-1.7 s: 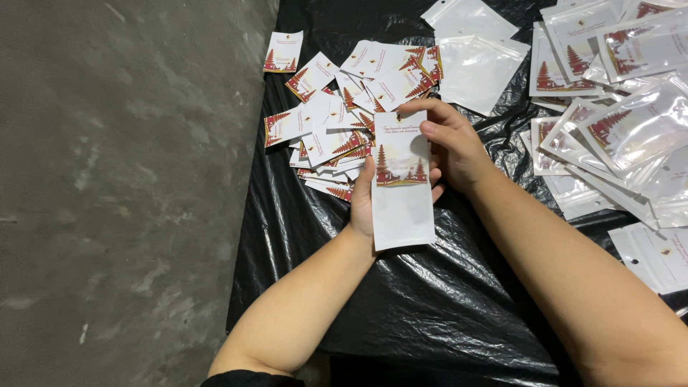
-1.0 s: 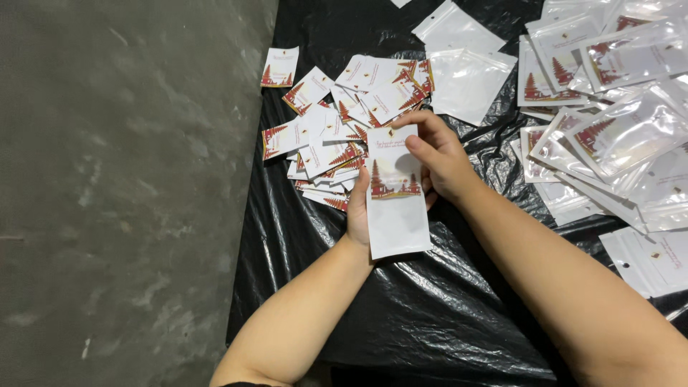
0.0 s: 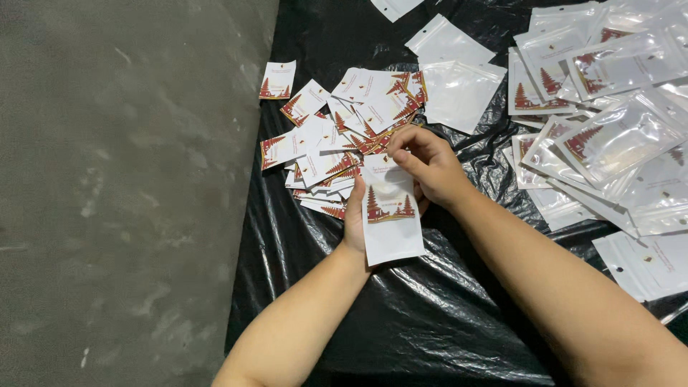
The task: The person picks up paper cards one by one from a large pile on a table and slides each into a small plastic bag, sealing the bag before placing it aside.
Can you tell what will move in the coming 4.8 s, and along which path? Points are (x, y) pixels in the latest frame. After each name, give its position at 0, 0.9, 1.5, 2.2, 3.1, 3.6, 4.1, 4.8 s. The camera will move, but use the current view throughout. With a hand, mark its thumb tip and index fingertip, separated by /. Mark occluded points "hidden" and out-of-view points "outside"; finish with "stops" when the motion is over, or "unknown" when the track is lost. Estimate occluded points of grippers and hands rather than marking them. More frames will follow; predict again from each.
small white plastic zip bag: (391, 215) (394, 216) (396, 216) (400, 216) (406, 219) (402, 203) (379, 192) (378, 191)
white card with red temple print: (388, 188) (393, 210) (395, 219) (399, 222) (406, 230) (403, 209) (381, 199) (382, 199)
left hand: (359, 175)/(404, 162) (364, 172)/(407, 164) (364, 175)/(407, 169) (371, 178)/(408, 166) (373, 184)/(410, 176) (361, 177)/(384, 179) (363, 167)/(364, 164) (370, 169)/(371, 168)
right hand: (395, 153)/(393, 150) (398, 158)/(394, 175) (397, 170)/(395, 182) (406, 167)/(399, 184) (405, 183)/(413, 189) (401, 147)/(392, 160) (369, 164)/(376, 162) (373, 168)/(380, 162)

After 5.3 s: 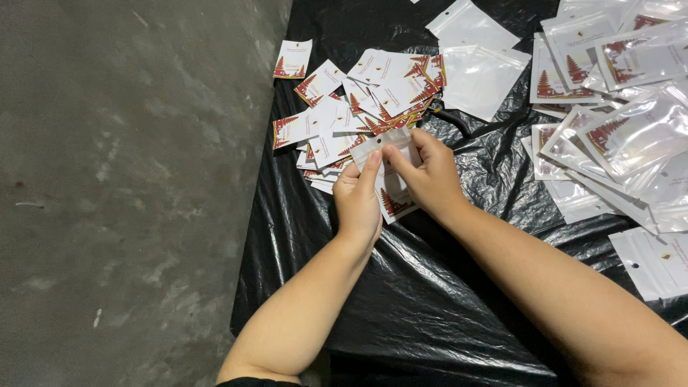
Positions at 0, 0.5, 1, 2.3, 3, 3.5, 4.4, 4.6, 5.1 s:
small white plastic zip bag: (487, 83) (487, 83) (487, 83) (487, 83) (487, 83) (484, 98) (491, 133) (485, 151) (446, 208)
pile of plastic bags with cards inside: (619, 114) (619, 114) (619, 114) (636, 110) (642, 106) stops
left hand: (381, 151)/(384, 148) (367, 150)/(380, 148) (356, 154)/(374, 147) (406, 176)/(420, 168) (408, 177)/(421, 175) (409, 178)/(422, 176) (437, 195)/(443, 193) (433, 193)/(441, 189) (413, 174)/(415, 164)
right hand: (388, 148)/(393, 145) (398, 142)/(394, 148) (409, 134)/(399, 146) (523, 96)/(576, 65) (521, 99)/(520, 73) (508, 97)/(501, 68) (501, 120)/(500, 92) (510, 129)/(501, 108) (471, 188)/(456, 169)

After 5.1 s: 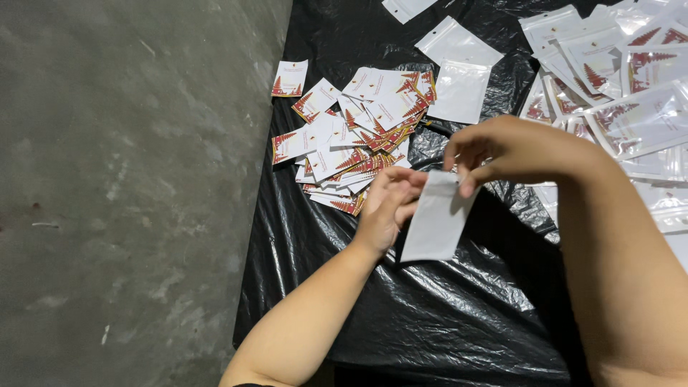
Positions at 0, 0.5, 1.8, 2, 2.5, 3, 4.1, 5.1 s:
small white plastic zip bag: (439, 215) (413, 223) (413, 219) (414, 218) (438, 240) (427, 241) (425, 244) (416, 229)
white card with red temple print: (397, 109) (397, 109) (397, 109) (397, 109) (397, 109) (397, 109) (401, 125) (411, 139)
left hand: (407, 184)/(409, 174) (394, 183)/(429, 178) (410, 180)/(432, 181) (410, 175)/(440, 178) (418, 190)/(433, 183) (423, 198)/(445, 189) (430, 206)/(460, 196) (404, 184)/(438, 178)
right hand: (463, 195)/(448, 178) (423, 197)/(427, 184) (417, 205)/(417, 206) (416, 206)/(417, 206) (426, 200)/(433, 209) (404, 152)/(399, 130) (401, 157)/(400, 128) (405, 158)/(409, 127)

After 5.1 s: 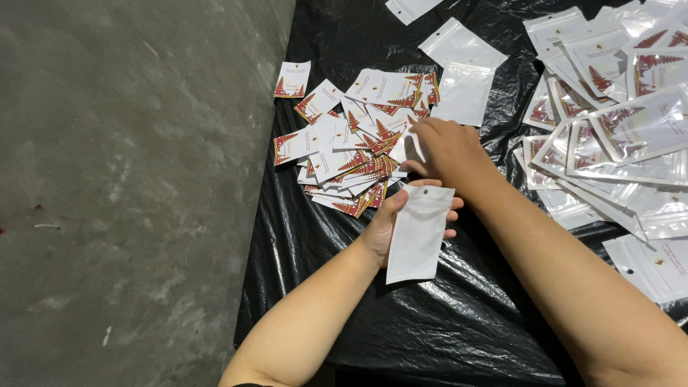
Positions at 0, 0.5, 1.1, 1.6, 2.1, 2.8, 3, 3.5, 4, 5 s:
small white plastic zip bag: (418, 233) (418, 233) (419, 233) (417, 229) (413, 230) (409, 231) (408, 231) (414, 244) (410, 241) (404, 218)
white card with red temple print: (414, 143) (449, 169) (473, 203) (487, 183) (446, 153) (447, 173) (452, 183) (459, 199) (452, 200) (408, 164)
left hand: (406, 188)/(440, 182) (407, 188)/(442, 183) (408, 188)/(444, 187) (402, 189)/(439, 185) (394, 177)/(445, 192) (393, 179)/(446, 195) (397, 183)/(449, 197) (421, 195)/(458, 198) (416, 192)/(468, 200) (367, 171)/(431, 172)
right hand: (407, 162)/(412, 131) (442, 166)/(440, 137) (471, 195)/(467, 176) (489, 175)/(475, 176) (450, 149)/(438, 133) (455, 161)/(443, 152) (458, 167)/(446, 161) (465, 184)/(448, 187) (457, 184)/(439, 186) (440, 155)/(422, 121)

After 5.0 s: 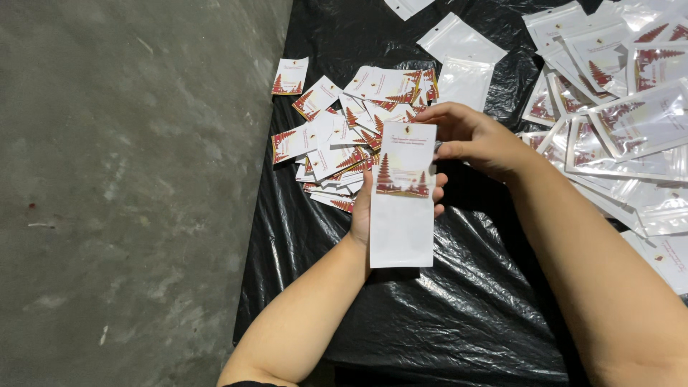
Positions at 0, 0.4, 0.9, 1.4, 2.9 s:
white card with red temple print: (406, 160) (407, 162) (403, 186) (407, 189) (404, 216)
left hand: (365, 167)/(429, 169) (364, 167)/(430, 171) (364, 166)/(426, 170) (370, 166)/(424, 164) (374, 167)/(416, 152)
right hand: (438, 152)/(421, 116) (432, 164)/(413, 123) (421, 173)/(410, 149) (424, 173)/(415, 156) (414, 197)/(408, 189)

